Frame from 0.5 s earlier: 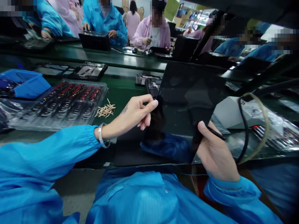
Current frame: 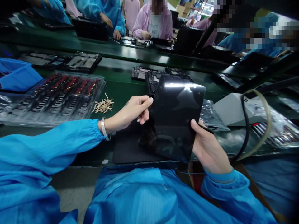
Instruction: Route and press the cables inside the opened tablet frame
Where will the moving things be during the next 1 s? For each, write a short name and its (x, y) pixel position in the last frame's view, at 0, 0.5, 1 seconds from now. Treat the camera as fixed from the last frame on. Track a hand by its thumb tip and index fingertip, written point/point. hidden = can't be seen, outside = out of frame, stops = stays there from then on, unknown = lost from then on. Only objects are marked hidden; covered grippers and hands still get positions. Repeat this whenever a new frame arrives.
black tablet with open back: (174, 118) (155, 138) (152, 144)
black pointed pry tool: (206, 129) (188, 143) (164, 155)
right hand: (192, 120)/(187, 114) (174, 154)/(161, 148) (153, 170)/(151, 157)

